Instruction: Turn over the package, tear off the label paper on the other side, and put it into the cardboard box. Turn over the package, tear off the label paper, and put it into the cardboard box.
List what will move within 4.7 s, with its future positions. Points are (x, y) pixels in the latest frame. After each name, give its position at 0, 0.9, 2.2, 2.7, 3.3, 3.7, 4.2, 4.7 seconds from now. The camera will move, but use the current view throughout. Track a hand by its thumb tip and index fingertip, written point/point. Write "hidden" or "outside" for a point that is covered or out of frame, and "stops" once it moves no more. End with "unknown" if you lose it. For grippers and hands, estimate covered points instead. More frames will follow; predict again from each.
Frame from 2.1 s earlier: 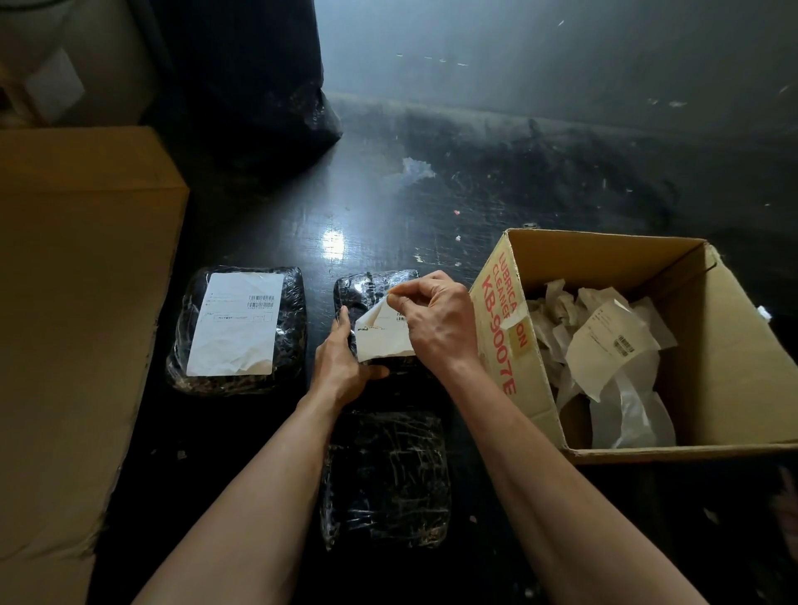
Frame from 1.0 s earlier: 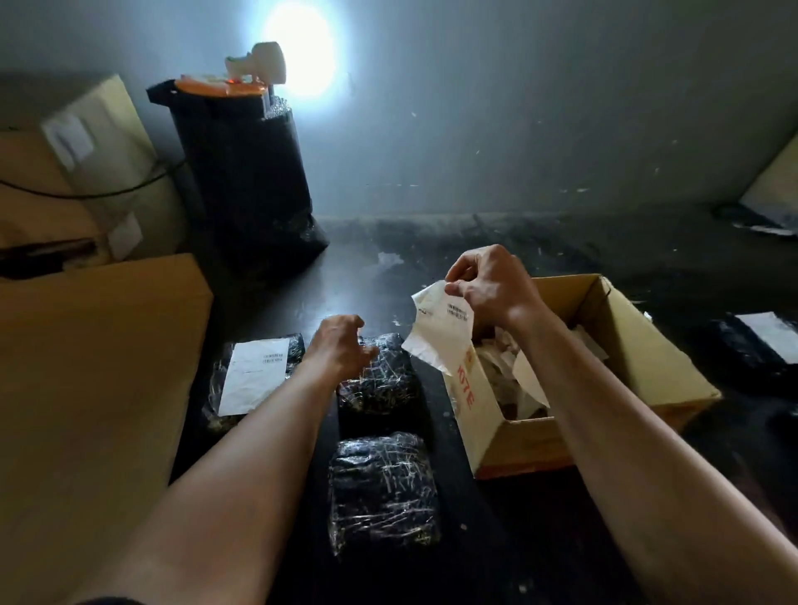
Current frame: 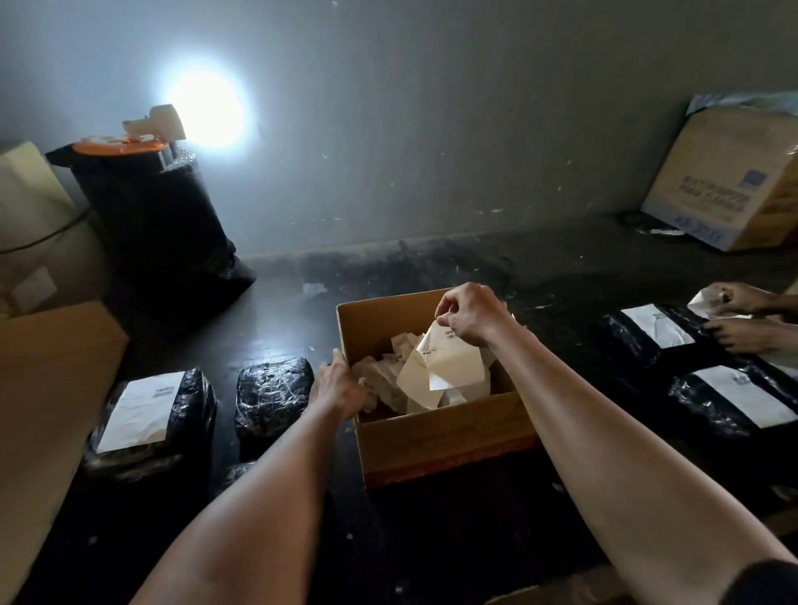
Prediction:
white paper label: (451, 358) (437, 371) stops
black plastic-wrapped package: (273, 395) (273, 395) (273, 395) (273, 395) (268, 390) (275, 393) (278, 396) (262, 433)
left hand: (366, 387)/(341, 356) (362, 377)/(338, 351) (361, 371)/(340, 352) (291, 378)/(273, 378) (260, 419)/(238, 403) (273, 429)/(230, 396) (271, 434)/(235, 396) (245, 485)/(209, 424)
right hand: (437, 318)/(436, 318) (425, 327)/(428, 326) (412, 327)/(415, 313) (305, 354)/(320, 339) (287, 417)/(309, 400) (282, 432)/(316, 375) (283, 431)/(316, 375) (262, 485)/(310, 404)

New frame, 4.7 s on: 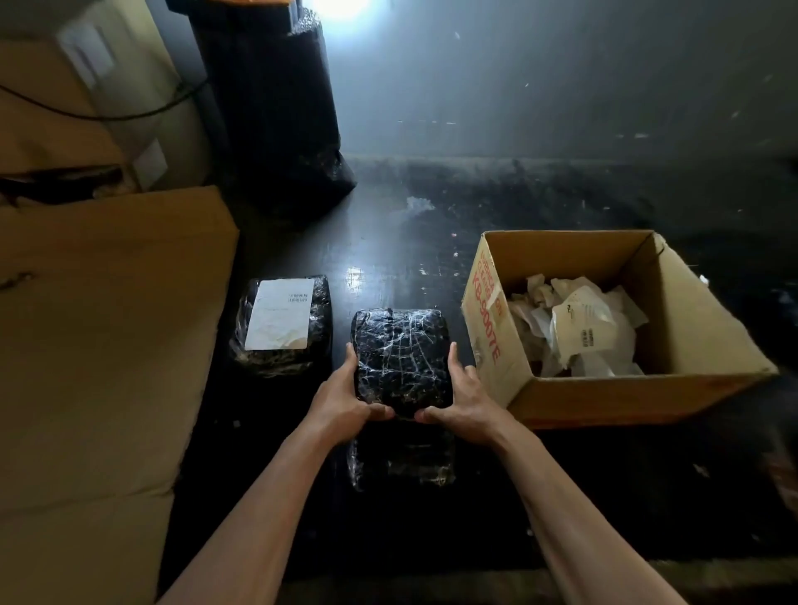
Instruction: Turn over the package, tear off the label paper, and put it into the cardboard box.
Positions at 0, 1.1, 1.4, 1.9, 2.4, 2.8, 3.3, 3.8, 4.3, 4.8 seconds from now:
black plastic-wrapped package: (401, 359) (401, 406) (399, 405) (397, 411) (387, 417) stops
left hand: (394, 410)/(350, 341) (402, 466)/(345, 392) (403, 466)/(343, 397) (400, 478)/(345, 402) (325, 376)/(302, 360) (252, 327)/(235, 314) (269, 341)/(239, 299) (276, 357)/(237, 303) stops
right hand: (413, 414)/(455, 340) (420, 469)/(456, 383) (426, 467)/(453, 380) (419, 478)/(451, 388) (378, 372)/(412, 327) (301, 323)/(330, 308) (293, 303)/(306, 298) (294, 286)/(290, 286) (298, 281)/(289, 285) (290, 281)/(285, 287)

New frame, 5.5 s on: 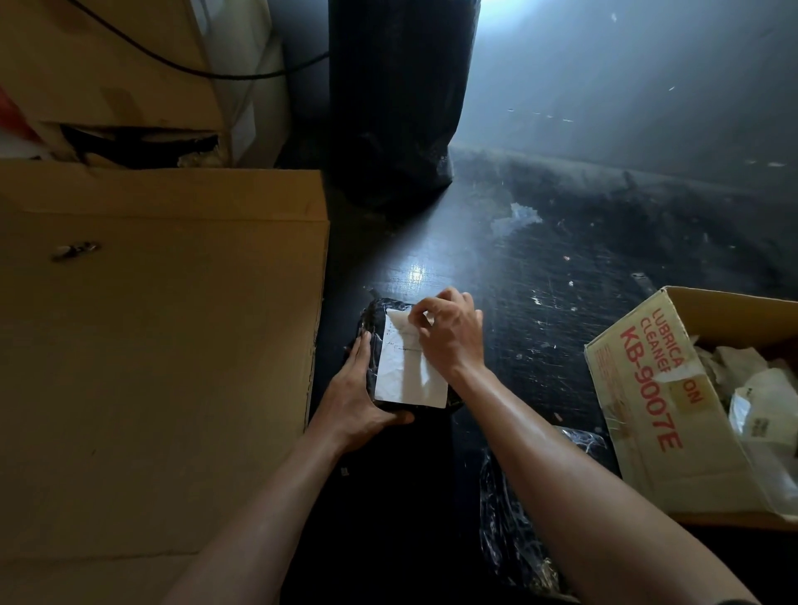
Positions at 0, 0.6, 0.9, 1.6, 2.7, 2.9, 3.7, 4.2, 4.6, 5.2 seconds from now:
white paper label: (410, 359) (410, 362) (410, 362) (408, 362) (418, 362) (420, 364) (438, 327) (536, 350) (704, 390) outside
black plastic-wrapped package: (409, 354) (409, 354) (409, 355) (409, 352) (414, 352) (415, 353) (418, 359) (424, 363) stops
left hand: (420, 416)/(364, 327) (421, 416)/(364, 327) (421, 416)/(366, 330) (423, 413)/(367, 328) (418, 422)/(367, 327) (418, 418)/(369, 327) (417, 406)/(365, 322) (421, 343)/(397, 291) (599, 333)/(573, 267) (780, 402)/(741, 354)
right hand: (416, 319)/(415, 319) (415, 326)/(414, 324) (418, 323)/(413, 321) (411, 328)/(406, 328) (429, 321)/(422, 319) (430, 326)/(425, 324) (469, 281)/(453, 281) (560, 307)/(544, 306) (732, 349)/(744, 345) outside

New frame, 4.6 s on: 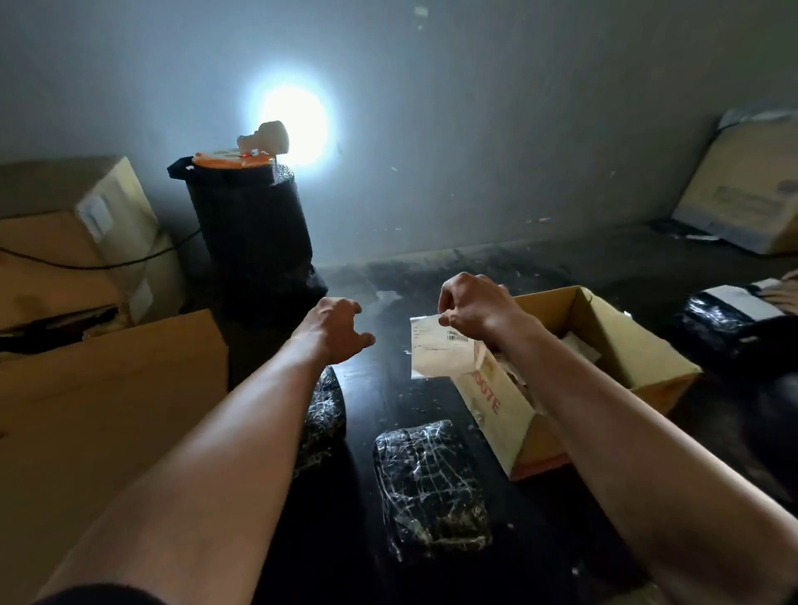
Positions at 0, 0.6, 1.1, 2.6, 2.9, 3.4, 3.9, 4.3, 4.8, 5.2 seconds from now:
white paper label: (443, 347) (560, 339) (560, 358) (559, 402) stops
black plastic-wrapped package: (320, 412) (320, 412) (320, 412) (320, 412) (320, 412) (320, 412) (301, 408) (302, 412) (299, 426) (293, 494)
left hand: (377, 336)/(358, 306) (510, 344)/(487, 327) (508, 375)/(493, 339) (510, 360)/(492, 343) (497, 353)/(471, 353) (367, 384)/(340, 380) (292, 426)/(268, 410) (297, 450)/(251, 403) (290, 469)/(250, 417) (279, 564)/(238, 484)
right hand: (436, 318)/(440, 313) (557, 309)/(560, 305) (566, 334)/(567, 331) (567, 350)/(564, 344) (530, 352)/(532, 343) (410, 380)/(425, 365) (331, 422)/(354, 407) (309, 442)/(339, 373) (306, 461)/(339, 388) (294, 553)/(338, 450)

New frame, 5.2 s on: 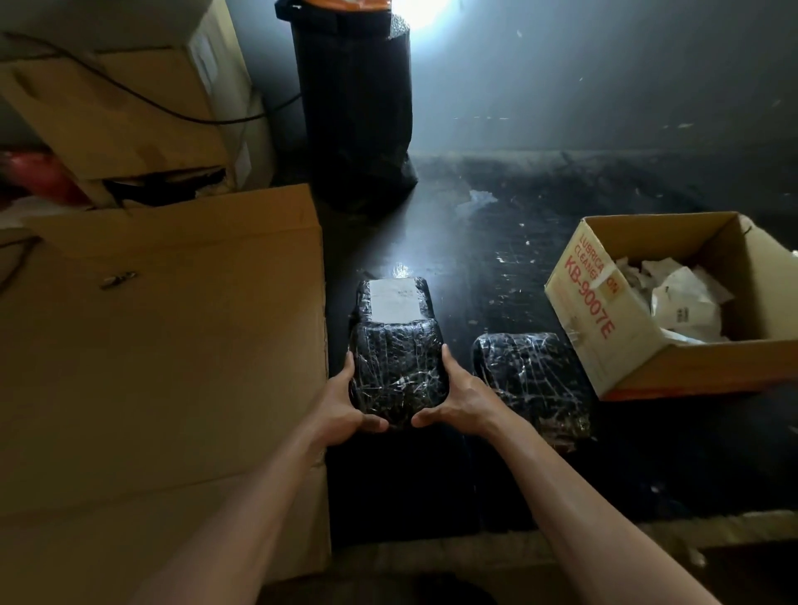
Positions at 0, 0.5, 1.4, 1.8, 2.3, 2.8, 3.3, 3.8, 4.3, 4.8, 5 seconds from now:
black plastic-wrapped package: (398, 371) (404, 424) (400, 432) stops
left hand: (391, 424)/(349, 353) (397, 483)/(358, 401) (392, 352)/(357, 293) (387, 353)/(357, 297) (394, 347)/(357, 297) (393, 347)/(355, 298) (391, 349)/(354, 299) (391, 347)/(354, 300) (389, 348)/(357, 299) (388, 346)/(358, 300) (394, 341)/(357, 300)
right hand: (410, 419)/(446, 341) (418, 478)/(454, 397) (414, 321)/(425, 310) (401, 300)/(407, 284) (402, 287)/(401, 280) (407, 278)/(404, 282) (396, 274)/(391, 268) (394, 286)/(393, 286) stops

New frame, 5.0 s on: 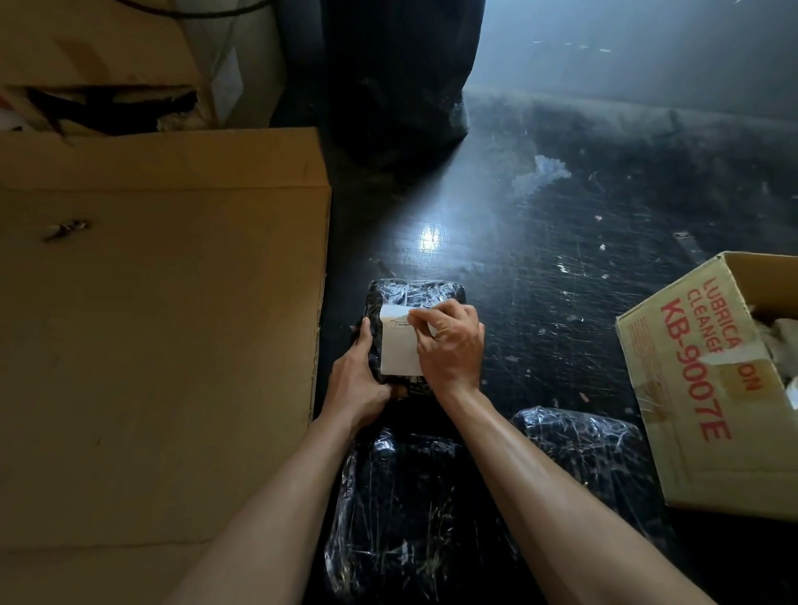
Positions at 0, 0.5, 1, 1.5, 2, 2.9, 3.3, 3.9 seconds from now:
white paper label: (404, 341) (409, 343) (410, 348) (410, 349) (415, 346) (415, 354) (419, 352) (423, 352)
right hand: (412, 319)/(411, 316) (417, 314)/(412, 313) (418, 320)/(414, 315) (421, 322)/(417, 315) (421, 312)/(422, 310) (422, 326)/(424, 323) (425, 319)/(427, 315) (429, 313)/(433, 313)

